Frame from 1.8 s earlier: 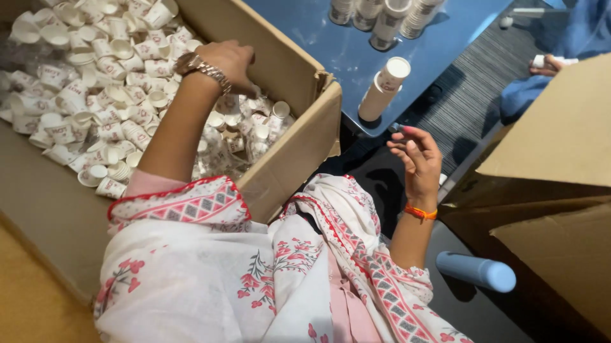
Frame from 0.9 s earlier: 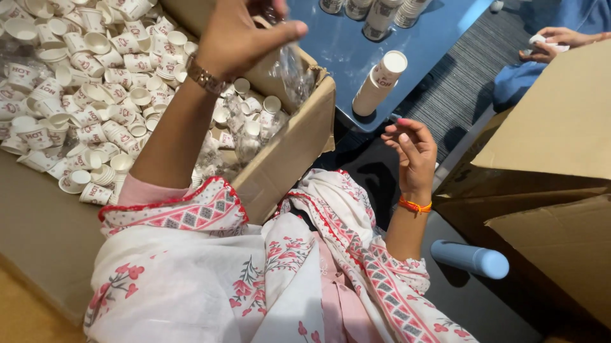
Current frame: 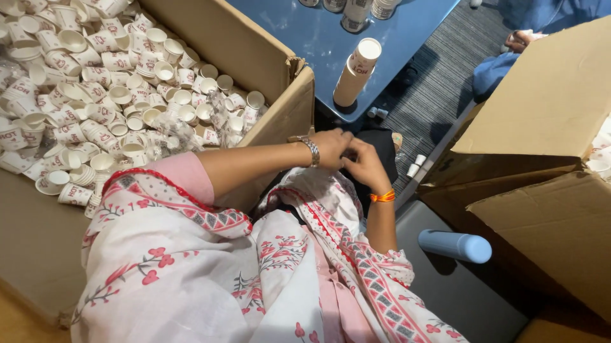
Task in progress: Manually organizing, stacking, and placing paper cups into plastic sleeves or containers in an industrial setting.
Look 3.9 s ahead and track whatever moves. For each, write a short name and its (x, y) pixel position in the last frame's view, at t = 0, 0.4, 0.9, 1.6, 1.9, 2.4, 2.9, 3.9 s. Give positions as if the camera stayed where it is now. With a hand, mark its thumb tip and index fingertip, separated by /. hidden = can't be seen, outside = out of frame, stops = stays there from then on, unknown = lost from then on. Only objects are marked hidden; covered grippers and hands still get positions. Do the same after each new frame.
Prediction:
tall stack of paper cups: (356, 73) (356, 73) (356, 73) (356, 73) (355, 85) (399, 116) (390, 218) (384, 182)
clear plastic sleeve: (339, 145) (364, 175) (394, 187) (336, 82) (364, 47) (390, 116) (374, 211) (375, 181)
left hand: (341, 165)/(346, 143) (364, 163)/(365, 143) (377, 154)/(378, 150) (373, 52)/(369, 52) (345, 60)/(341, 58) (366, 97)/(361, 97) (419, 132)/(414, 144) (410, 137)/(401, 130)
right hand: (341, 158)/(341, 146) (380, 138)/(380, 135) (413, 128)/(406, 126) (385, 81)/(386, 79) (363, 87)/(363, 88) (381, 122)/(386, 119) (416, 136)/(422, 134) (413, 136)/(411, 128)

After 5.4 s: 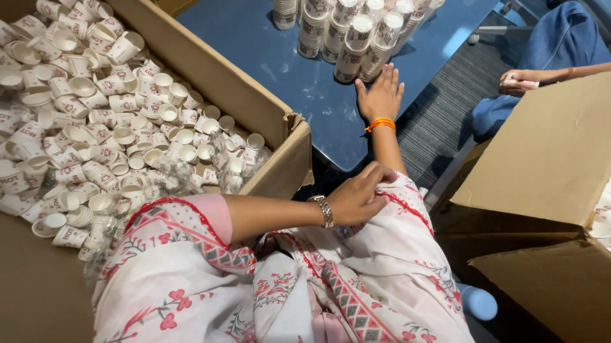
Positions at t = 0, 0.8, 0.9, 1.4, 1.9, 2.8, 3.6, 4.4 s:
stack of white paper cups: hidden hidden hidden hidden hidden (269, 109) (341, 162) (348, 148)
left hand: (384, 201)/(390, 183) (342, 287)/(363, 280) (333, 270)/(355, 259) (184, 80)/(179, 66) (202, 141)/(187, 118) (279, 122)/(273, 102) (332, 155)/(334, 143) (333, 141)/(337, 125)
right hand: (358, 81)/(389, 67) (286, 172)/(262, 152) (224, 144)/(209, 133) (239, 142)/(239, 143) (245, 131)/(240, 126) (261, 126)/(284, 96) (336, 173)/(363, 164) (331, 146)/(384, 144)

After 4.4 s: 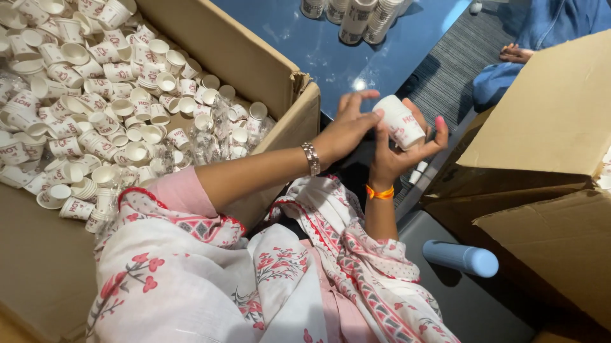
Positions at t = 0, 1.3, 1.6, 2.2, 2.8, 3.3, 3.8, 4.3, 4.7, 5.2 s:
stack of white paper cups: (399, 122) (363, 93) (362, 91) (363, 86) (364, 86) (367, 88) (371, 86) (378, 88) (373, 89) (373, 85)
handful of white paper cups: hidden hidden hidden hidden hidden hidden (206, 88) (394, 37) (371, 51) (375, 28)
left hand: (379, 115)/(380, 98) (236, 171)/(237, 152) (247, 164)/(239, 158) (252, 152)/(248, 148) (252, 157)/(253, 147) (238, 161)/(243, 147) (214, 91)/(203, 82) (395, 58)/(396, 34) (381, 84)/(376, 61) (388, 58)/(388, 37)
right hand: (381, 120)/(439, 116) (348, 104)/(375, 90) (347, 103)/(374, 86) (349, 100)/(375, 82) (350, 100)/(376, 82) (352, 100)/(377, 83) (356, 98)/(382, 81) (364, 98)/(391, 82) (362, 98)/(384, 81) (361, 103)/(387, 81)

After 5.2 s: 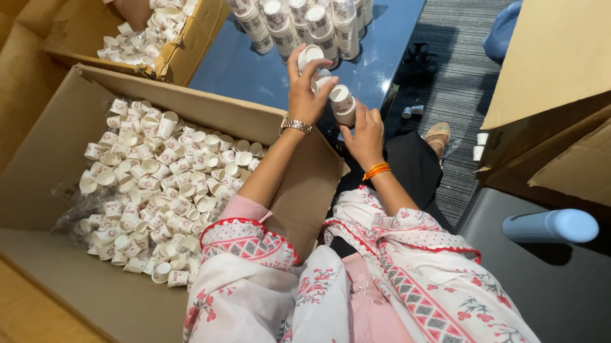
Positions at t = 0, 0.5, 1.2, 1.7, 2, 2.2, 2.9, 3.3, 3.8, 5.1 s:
handful of white paper cups: (315, 67) (320, 56) (346, 73) (337, 78) (328, 78) (324, 78) (325, 80) (333, 72) (335, 78) hidden
left hand: (339, 83)/(330, 67) (331, 79)/(337, 65) (370, 106)/(371, 87) (349, 101)/(345, 72) (342, 101)/(345, 70) (338, 111)/(346, 75) (341, 103)/(349, 82) (330, 93)/(336, 57) (350, 91)/(328, 57) (172, 237)/(145, 238)
right hand: (342, 126)/(353, 98) (347, 133)/(365, 97) (360, 94)/(374, 66) (343, 101)/(350, 69) (344, 102)/(347, 67) (347, 103)/(346, 73) (345, 109)/(351, 85) (341, 112)/(351, 87) (340, 118)/(350, 92) (330, 129)/(345, 102)

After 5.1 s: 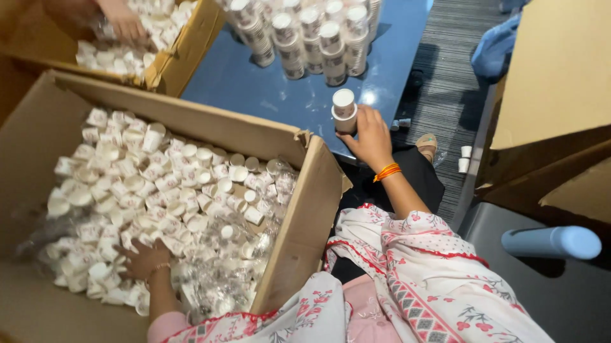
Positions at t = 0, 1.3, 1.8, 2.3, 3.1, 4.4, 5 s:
stack of white paper cups: (345, 112) (335, 116) (342, 116) (342, 116) (342, 116) (351, 100) (352, 100)
short stack of paper cups: hidden hidden (214, 186) (231, 182) (261, 174) hidden hidden
small bunch of paper cups: hidden hidden hidden hidden hidden (265, 194) (266, 177)
left hand: (159, 238)/(130, 239) (225, 220)/(197, 212) (208, 163)/(195, 147) (292, 204)/(295, 197) (232, 144)/(262, 150) (269, 207)/(256, 186) (272, 184)/(261, 171)
right hand: (337, 135)/(353, 109) (335, 134)/(350, 112) (340, 146)/(361, 111) (329, 175)/(333, 157) (328, 182)/(330, 159) (336, 112)/(352, 96) (337, 112)/(352, 97)

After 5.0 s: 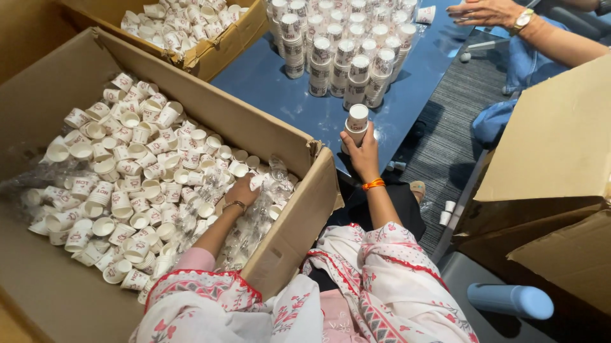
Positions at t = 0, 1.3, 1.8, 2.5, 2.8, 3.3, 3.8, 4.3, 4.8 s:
small bunch of paper cups: (257, 181) hidden (243, 141) hidden hidden hidden hidden hidden hidden
white paper cup: hidden hidden hidden (352, 114) (350, 113) (346, 99) hidden hidden hidden
clear plastic sleeve: hidden hidden hidden hidden hidden hidden hidden (277, 189) (312, 149)
left hand: (261, 189)/(253, 175) (349, 115)/(352, 109) (250, 156)/(244, 133) (362, 125)/(355, 104) (360, 123)/(353, 101) (354, 113)/(352, 85) (219, 163)/(208, 142) (272, 198)/(271, 193) (292, 129)/(285, 118)
right hand: (341, 133)/(356, 124) (338, 134)/(356, 118) (343, 131)/(359, 116) (345, 132)/(359, 116) (343, 131)/(357, 115) (343, 134)/(356, 121) (340, 138)/(354, 122) (344, 142)/(360, 127) (368, 175)/(371, 157)

